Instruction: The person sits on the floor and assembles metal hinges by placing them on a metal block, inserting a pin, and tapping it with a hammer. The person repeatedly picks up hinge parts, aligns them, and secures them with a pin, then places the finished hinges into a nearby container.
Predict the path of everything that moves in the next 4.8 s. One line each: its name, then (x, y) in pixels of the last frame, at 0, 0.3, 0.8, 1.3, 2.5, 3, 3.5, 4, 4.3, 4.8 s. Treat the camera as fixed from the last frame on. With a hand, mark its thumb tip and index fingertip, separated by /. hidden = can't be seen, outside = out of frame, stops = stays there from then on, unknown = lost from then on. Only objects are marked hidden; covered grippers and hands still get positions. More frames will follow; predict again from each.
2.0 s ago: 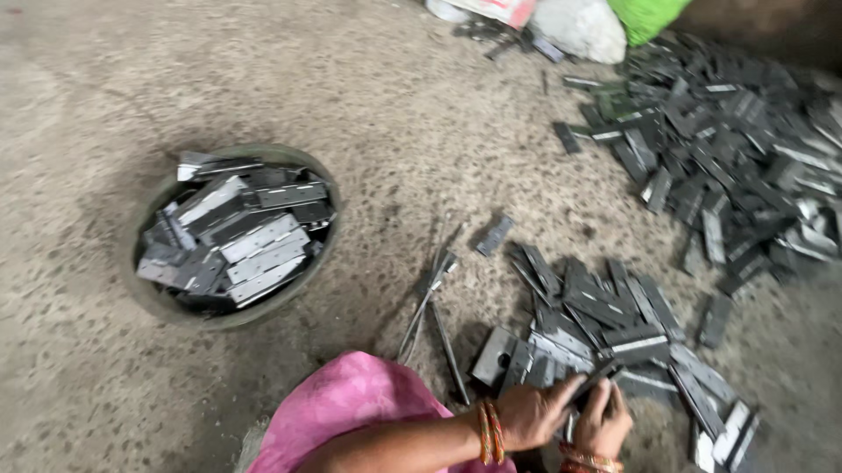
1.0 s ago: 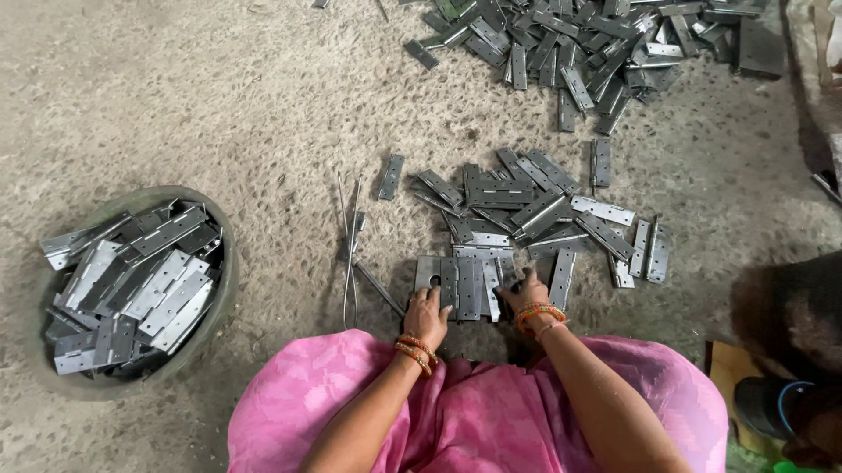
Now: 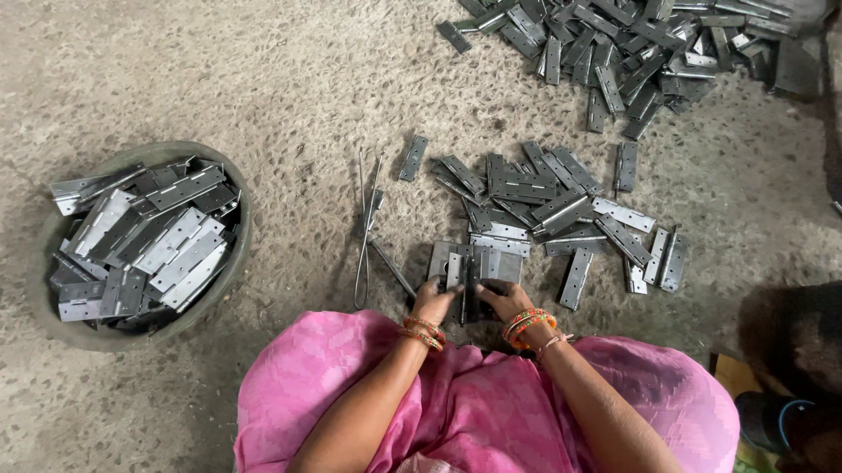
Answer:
bolt-shaped steel hammer: (392, 269) (392, 269) (392, 269) (392, 269) (392, 269) (392, 269) (397, 275) (394, 277) (385, 271) (370, 251)
bunch of steel hinges: (468, 279) (463, 275) (477, 277) (476, 282) (497, 270) stops
left hand: (468, 280)/(454, 274) (446, 266)/(432, 258) (455, 280)/(441, 259) (474, 285)/(461, 265) (475, 284)/(476, 262) (474, 281)/(479, 258) (409, 279)/(399, 270) (421, 295)/(400, 288) (395, 266)/(404, 276) (409, 276)/(409, 262)
right hand: (476, 286)/(477, 281) (510, 280)/(514, 275) (511, 273)/(518, 275) (496, 274)/(504, 278) (479, 275)/(496, 261) (482, 278)/(499, 259) (478, 275)/(486, 263) stops

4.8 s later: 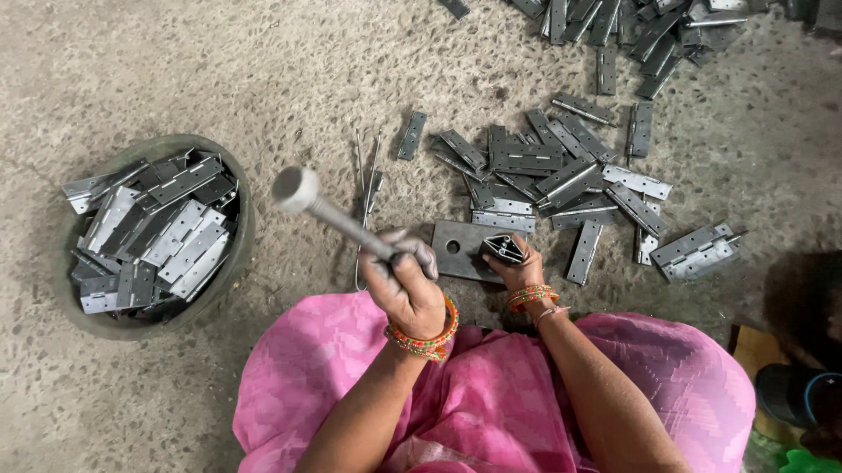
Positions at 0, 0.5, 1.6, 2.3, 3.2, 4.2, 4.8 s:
bolt-shaped steel hammer: (350, 227) (487, 251) (498, 256) (485, 258) (497, 239) (458, 240) (422, 244)
left hand: (404, 255)/(404, 241) (480, 277)/(473, 261) (483, 286)/(477, 265) (477, 284)/(470, 266) (481, 281)/(475, 260) (457, 270)/(449, 261) (424, 264)/(418, 257)
right hand: (482, 255)/(490, 241) (482, 256)/(491, 243) (485, 254)/(493, 240) (490, 252)/(498, 231) (489, 252)/(495, 237) (491, 252)/(502, 239) (487, 250)/(505, 229)

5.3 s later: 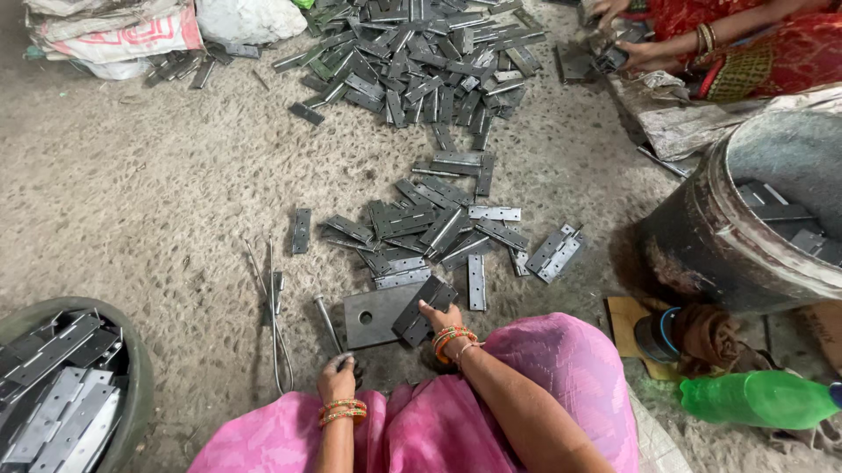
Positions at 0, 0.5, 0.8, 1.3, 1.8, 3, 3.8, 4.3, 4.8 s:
bunch of steel hinges: (425, 311) (472, 263) (715, 190) hidden hidden hidden hidden hidden hidden
folded grey steel hinge: (476, 282) (476, 282) (476, 282) (476, 282) (480, 272) (420, 243) (454, 262) (444, 293) (438, 302)
left hand: (353, 348)/(354, 345) (362, 343)/(366, 343) (367, 340)/(370, 340) (372, 338)/(376, 339) (369, 333)/(369, 331) (353, 337)/(347, 334) (341, 342)/(334, 340) (345, 348)/(330, 342) (336, 329)/(337, 338)
right hand: (416, 294)/(425, 295) (473, 251)/(470, 262) (736, 175)/(718, 176) (660, 173)/(664, 170) (477, 281)/(493, 280) (431, 274)/(416, 247) (440, 281)/(457, 266) (434, 319)/(462, 290) (432, 318)/(449, 308)

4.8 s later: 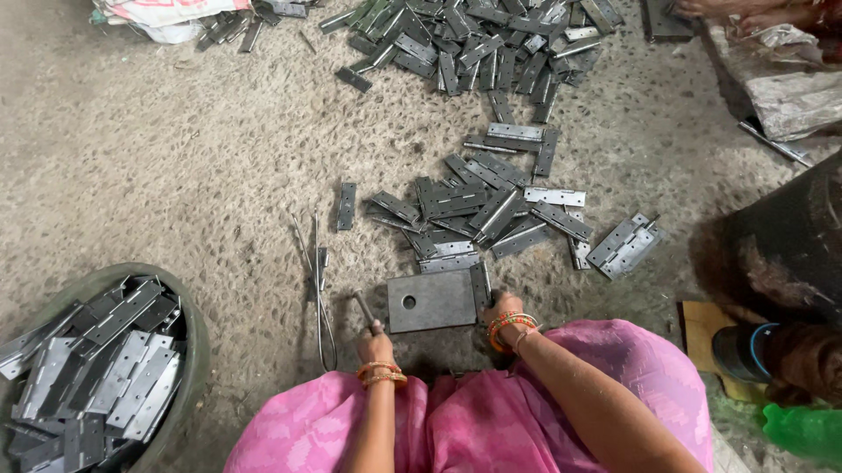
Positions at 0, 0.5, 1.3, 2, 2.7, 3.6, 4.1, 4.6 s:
bolt-shaped steel hammer: (367, 313) (584, 211) (451, 266) (351, 259) (437, 303) (431, 278) (438, 282) (418, 299)
folded grey steel hinge: (482, 290) (478, 291) (472, 291) (451, 291) (459, 296) (477, 288) (483, 285) (485, 302)
left hand: (376, 309)/(377, 317) (540, 255)/(536, 223) (442, 286)/(438, 282) (369, 303)/(371, 283) (435, 325)/(425, 334) (431, 307)/(423, 307) (441, 309)/(430, 312) (426, 308)/(420, 314)
right hand: (474, 305)/(492, 295) (509, 271)/(490, 259) (464, 317)/(484, 305) (462, 304)/(467, 287) (466, 303)/(483, 282) (484, 301)/(505, 288) (489, 296)/(508, 290) (505, 323)/(504, 307)

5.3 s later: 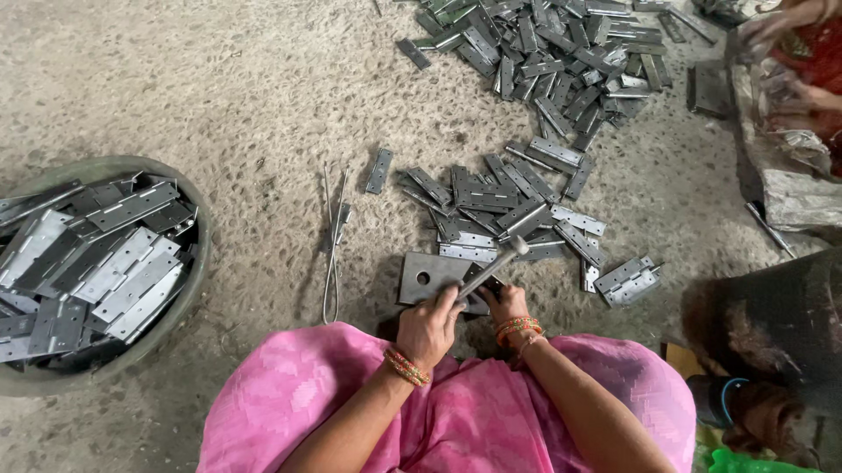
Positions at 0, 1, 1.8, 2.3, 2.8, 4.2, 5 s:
bolt-shaped steel hammer: (485, 273) (378, 280) (370, 269) (370, 280) stops
folded grey steel hinge: (484, 285) (689, 267) hidden hidden hidden hidden hidden
steel hinge with pin: hidden hidden hidden hidden (442, 227) (430, 226) (392, 235)
left hand: (461, 300)/(458, 282) (373, 285)/(363, 289) (407, 279)/(403, 274) (476, 381)/(481, 363) (434, 405)/(435, 396) (440, 240)/(416, 220) (387, 260)/(376, 251)
right hand: (473, 281)/(491, 294) (693, 267)/(680, 270) (625, 280)/(619, 273) (611, 279)/(605, 274) (534, 297)/(531, 291) (475, 289)/(473, 281) (465, 298)/(463, 291)

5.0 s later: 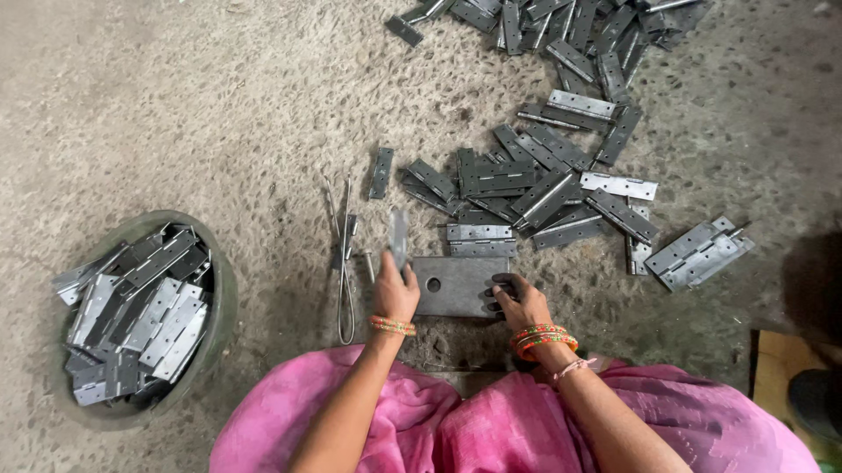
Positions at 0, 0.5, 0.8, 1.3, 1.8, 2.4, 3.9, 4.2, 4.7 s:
steel hinge with pin: (397, 240) (505, 291) (489, 290) (485, 287) (486, 281) (486, 281) (486, 281) (486, 281) hidden
silver-grey steel hinge: (483, 248) (483, 248) (483, 248) (483, 248) (485, 249) (484, 250) (426, 271) (492, 289) (490, 294)
left hand: (408, 262)/(394, 255) (487, 326)/(475, 307) (477, 303)/(479, 298) (472, 309)/(467, 287) (488, 253)/(482, 241) (517, 240)/(517, 235) (422, 292)/(411, 278) (471, 322)/(466, 298) (477, 304)/(481, 294)
right hand: (498, 289)/(498, 280) (493, 292)/(504, 297) (497, 295)/(507, 296) (501, 298)/(513, 283) (496, 298)/(507, 282) (494, 303)/(505, 288) (500, 292)/(504, 278) (487, 289)/(491, 287) (496, 290)/(499, 281)

